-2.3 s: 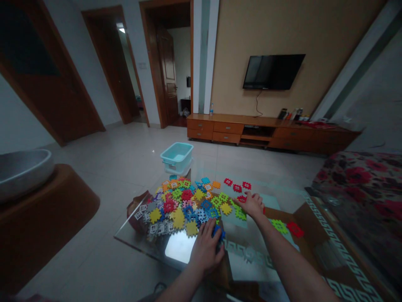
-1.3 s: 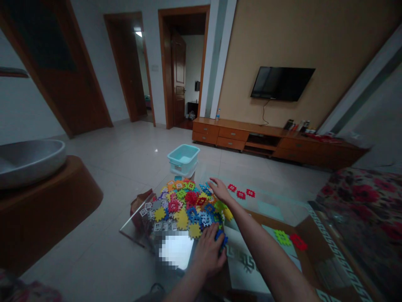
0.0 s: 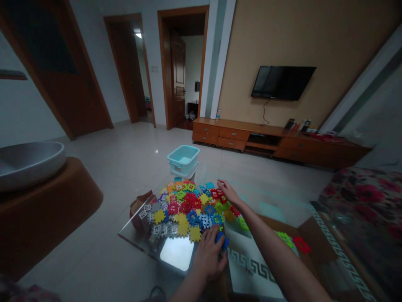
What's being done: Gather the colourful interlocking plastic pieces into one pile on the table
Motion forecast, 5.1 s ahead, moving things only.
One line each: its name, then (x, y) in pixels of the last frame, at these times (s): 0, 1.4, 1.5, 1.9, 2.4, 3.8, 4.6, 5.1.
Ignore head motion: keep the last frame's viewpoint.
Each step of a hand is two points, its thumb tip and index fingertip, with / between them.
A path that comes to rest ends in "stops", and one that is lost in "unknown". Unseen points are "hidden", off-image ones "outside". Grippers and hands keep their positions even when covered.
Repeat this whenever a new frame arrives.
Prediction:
green plastic piece: hidden hidden hidden (262, 253) (272, 277) (243, 231) (212, 226) hidden
left hand: (225, 255)/(226, 239) (222, 251)/(226, 237) (222, 251)/(226, 239) (222, 250)/(226, 239) (219, 257)/(227, 249) (200, 230)/(205, 221) (192, 222)/(195, 210) (196, 225)/(200, 215)
right hand: (219, 183)/(219, 181) (247, 240)/(253, 256) (247, 243)/(254, 257) (251, 251)/(258, 259) (258, 269)/(262, 274) (245, 241)/(242, 234) (207, 229)/(208, 224) unknown

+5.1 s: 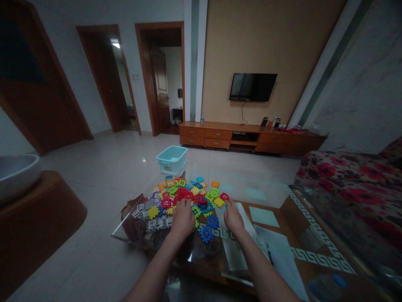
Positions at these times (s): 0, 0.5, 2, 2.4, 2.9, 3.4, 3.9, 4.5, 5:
stack of red plastic pieces: hidden hidden (226, 211) (232, 209) (230, 212) (223, 221) (233, 223) (227, 214) (214, 215)
red interlocking plastic piece: hidden hidden hidden (185, 205) (189, 207) (212, 217) (210, 213) (212, 212) hidden
left hand: (189, 211)/(192, 203) (192, 214)/(195, 206) (206, 210)/(204, 206) (189, 203)/(188, 200) (193, 204)/(189, 198) (218, 220)/(216, 214) (210, 212)/(207, 207) (209, 212)/(211, 207) (212, 211)/(210, 208)

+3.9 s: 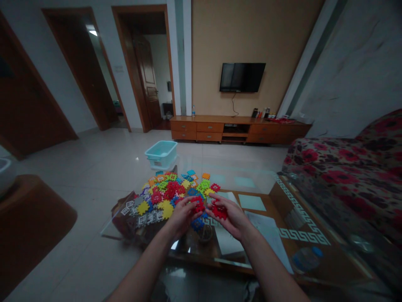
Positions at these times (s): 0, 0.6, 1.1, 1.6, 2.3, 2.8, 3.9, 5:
stack of red plastic pieces: (219, 211) (214, 203) (202, 205) (202, 204) (202, 206) (201, 207) (204, 207) (205, 206)
left hand: (198, 202)/(195, 198) (197, 202)/(198, 198) (199, 201)/(198, 199) (199, 201)/(197, 201) (197, 198)/(202, 201) (197, 200)/(202, 203) (201, 204)/(206, 208) (202, 207)/(204, 210)
right hand: (215, 204)/(211, 194) (215, 198)/(216, 196) (214, 196)/(215, 193) (206, 205)/(202, 198) (201, 210)/(203, 196) (198, 216)/(199, 198) (205, 214)/(201, 197) (206, 213)/(201, 195)

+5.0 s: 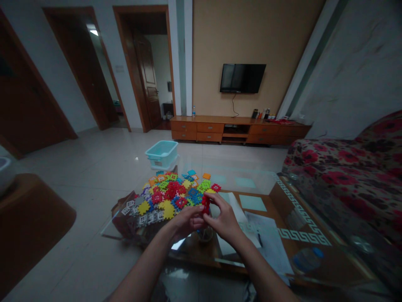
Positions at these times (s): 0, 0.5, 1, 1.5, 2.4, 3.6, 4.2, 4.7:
stack of red plastic pieces: (206, 206) (205, 206) (202, 202) (203, 203) (201, 208) (197, 204) stops
left hand: (203, 207)/(205, 210) (204, 208)/(204, 211) (198, 203)/(202, 209) (198, 203)/(203, 209) (205, 209)/(199, 213) (200, 202)/(197, 206) stops
right hand: (207, 213)/(203, 195) (208, 214)/(202, 196) (206, 213)/(204, 194) (207, 212)/(206, 197) (207, 215)/(205, 202) (203, 212)/(203, 209) stops

